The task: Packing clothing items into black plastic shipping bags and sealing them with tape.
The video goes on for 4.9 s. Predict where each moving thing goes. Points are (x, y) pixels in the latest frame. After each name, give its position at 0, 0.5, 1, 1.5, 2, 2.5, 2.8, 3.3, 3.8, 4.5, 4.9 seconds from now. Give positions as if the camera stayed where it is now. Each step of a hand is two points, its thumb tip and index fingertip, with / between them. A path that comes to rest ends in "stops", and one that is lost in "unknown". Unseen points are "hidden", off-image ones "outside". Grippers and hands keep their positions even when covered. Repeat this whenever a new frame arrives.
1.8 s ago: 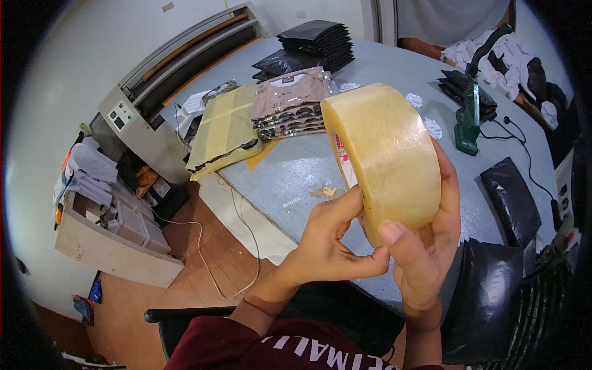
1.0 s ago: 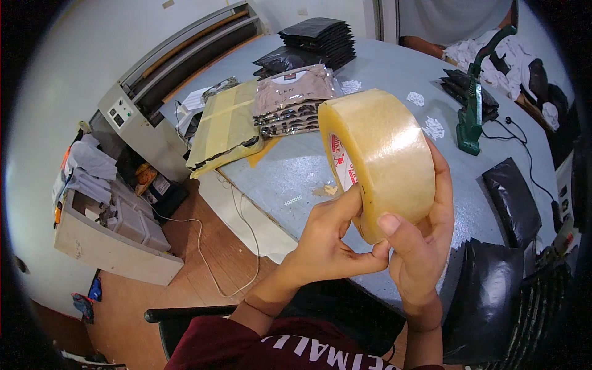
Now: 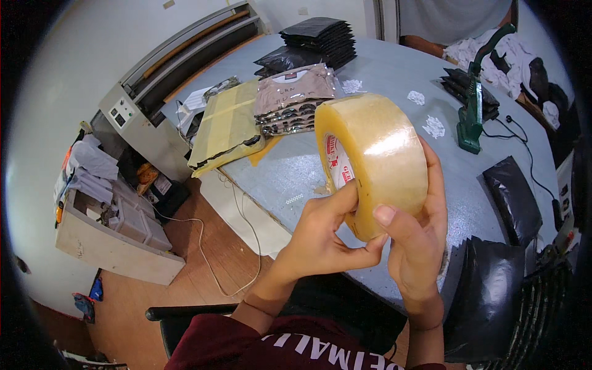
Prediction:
roll of clear yellowish packing tape: (372, 166) (369, 180) (373, 178) (377, 181) (376, 178) (375, 184) (372, 184) (362, 196) (340, 199) (335, 194) (332, 201)
left hand: (381, 237)/(376, 191) (359, 255)/(363, 172) (362, 272)/(373, 191) (367, 276)/(379, 209) (368, 269)/(380, 213) (365, 274)/(375, 224) (362, 274)/(375, 223) (342, 273)/(358, 217) (321, 267)/(338, 231) (325, 257)/(336, 221) (310, 262)/(333, 214)
right hand: (386, 207)/(406, 135) (392, 231)/(396, 133) (397, 236)/(404, 144) (406, 247)/(413, 149) (413, 242)/(416, 149) (407, 242)/(415, 154) (409, 227)/(412, 153) (407, 236)/(410, 181) (382, 238)/(401, 199) (386, 213)/(389, 194) (372, 227)/(382, 197)

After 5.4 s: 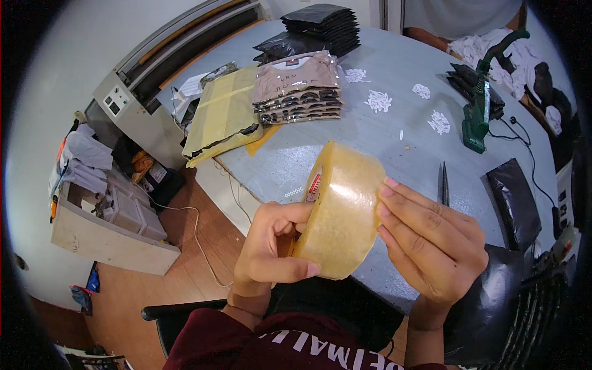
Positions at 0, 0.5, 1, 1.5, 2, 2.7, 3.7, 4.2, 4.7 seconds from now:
roll of clear yellowish packing tape: (339, 210) (326, 206) (364, 214) (368, 220) (370, 220) (370, 225) (368, 245) (389, 253) (363, 258)
left hand: (309, 270)/(337, 217) (314, 261)/(335, 217) (345, 251)/(368, 229) (373, 259)/(377, 227) (373, 255)/(377, 229) (372, 259)/(376, 232) (359, 288)/(364, 263) (356, 278)/(372, 263) (361, 185)/(373, 194)
right hand: (384, 226)/(392, 207) (375, 221)/(380, 203) (387, 234)/(393, 224) (385, 245)/(389, 235) (383, 252)/(386, 240) (392, 243)/(399, 229) (421, 211)/(411, 217) (483, 126)/(475, 135) (488, 134)/(476, 148)

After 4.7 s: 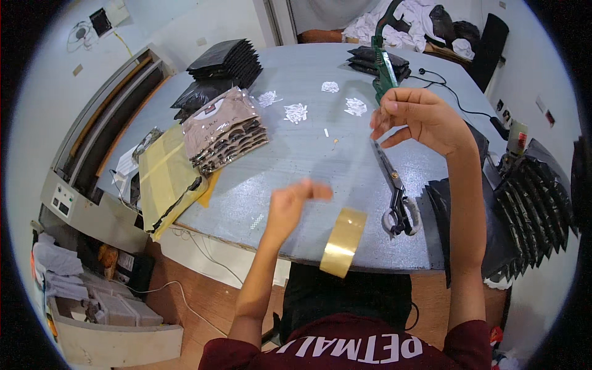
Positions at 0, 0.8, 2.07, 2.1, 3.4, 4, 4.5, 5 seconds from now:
roll of clear yellowish packing tape: (343, 242) (343, 242) (355, 216) (351, 215) (327, 202) stops
small white paper label strip: (326, 132) hidden hidden hidden (333, 122) (313, 99) (328, 127) (337, 106)
left hand: (312, 186)/(325, 190) (337, 94)/(353, 106) (322, 99)/(332, 107) (315, 100)/(325, 108) (275, 116)/(281, 119) (279, 129)/(286, 128) (276, 128)/(281, 128) (284, 102)/(293, 106)
right hand: (392, 98)/(389, 113) (388, 89)/(386, 101) (351, 249)/(360, 226) (349, 250)/(357, 224) (336, 140)/(336, 134) (357, 120)/(357, 117) (338, 152)/(342, 143) (354, 126)/(352, 128)

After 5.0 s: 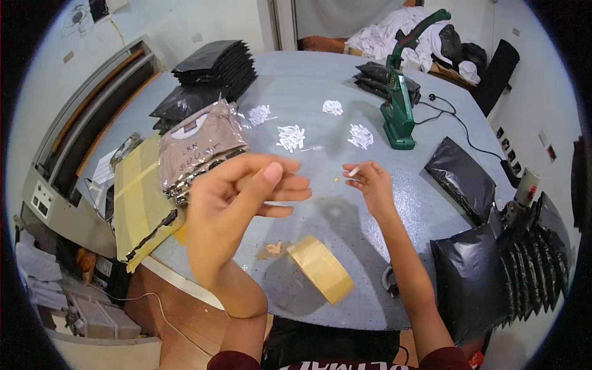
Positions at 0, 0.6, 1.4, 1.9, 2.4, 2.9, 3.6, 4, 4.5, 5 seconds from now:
small white paper label strip: (353, 171) hidden hidden hidden outside outside outside hidden outside outside
left hand: (276, 170)/(289, 170) (268, 209)/(299, 194) (277, 225)/(299, 177) (281, 231)/(303, 178) (276, 240)/(295, 179) (279, 247)/(297, 182) (304, 261)/(288, 177) (337, 260)/(301, 173) (341, 261)/(296, 165) (330, 275)/(307, 177)
right hand: (357, 167)/(355, 169) (395, 201)/(380, 193) (375, 231)/(372, 191) (374, 239)/(370, 197) (342, 240)/(364, 204) (339, 238)/(358, 221) (336, 245)/(344, 245) (382, 245)/(418, 241) (433, 231)/(429, 203) (385, 246)/(388, 239)

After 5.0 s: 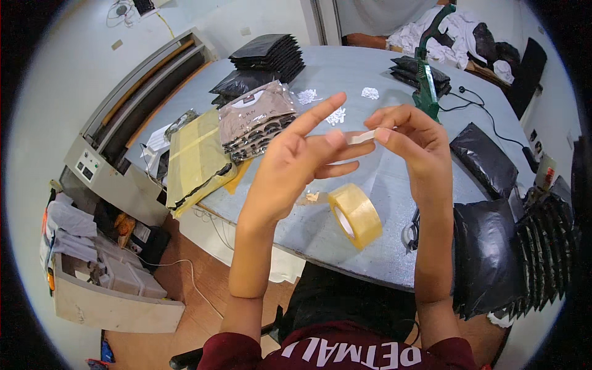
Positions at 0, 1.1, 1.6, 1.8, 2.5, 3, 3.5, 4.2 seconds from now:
roll of clear yellowish packing tape: (354, 216) (354, 216) (351, 210) (367, 209) (375, 201) stops
large black-handled scissors: (413, 228) (413, 228) (413, 228) (413, 228) (418, 196) (414, 202) (379, 288) (350, 274)
small white paper label strip: (364, 137) (375, 124) (321, 122) (314, 131) (322, 169) (330, 182) (330, 166) (323, 179)
left hand: (345, 140)/(335, 97) (361, 121)/(376, 64) (320, 121)/(332, 115) (320, 131)/(325, 120) (322, 178)/(319, 150) (328, 192)/(335, 174) (328, 186)/(331, 164) (322, 199)/(319, 162)
right hand: (381, 133)/(385, 133) (445, 115)/(422, 104) (360, 225)/(366, 187) (387, 213)/(372, 182) (423, 236)/(432, 223) (419, 233)/(418, 229) (370, 346)/(375, 308) (340, 337)/(349, 305)

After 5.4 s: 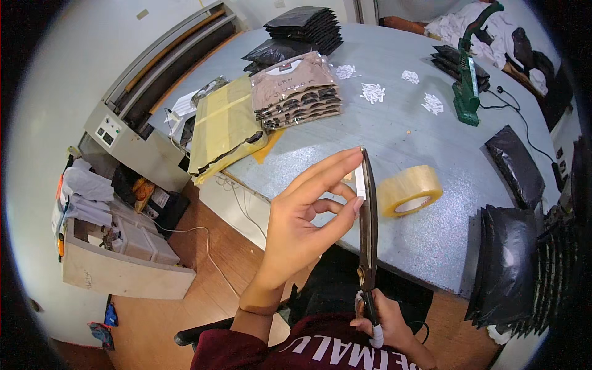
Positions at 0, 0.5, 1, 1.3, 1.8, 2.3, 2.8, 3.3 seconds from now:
roll of clear yellowish packing tape: (410, 191) (410, 191) (375, 197) (355, 199) (342, 200) stops
large black-handled scissors: (367, 267) (347, 257) (350, 252) (357, 239) stops
small white paper label strip: (360, 181) (316, 185) (310, 196) (305, 197) (302, 200) (338, 240) (386, 216) (382, 206)
left hand: (355, 206)/(357, 155) (319, 202)/(310, 170) (312, 209)/(308, 183) (306, 209)/(303, 184) (301, 212)/(299, 186) (325, 246)/(343, 230) (328, 209)/(345, 203) (364, 216)/(362, 215)
right hand: (346, 326)/(365, 308) (344, 300)/(364, 298) (357, 292)/(374, 284) (385, 273)/(393, 259) (404, 257)/(407, 239) (350, 254)/(355, 246) (393, 205)/(396, 210) (398, 199)/(401, 202)

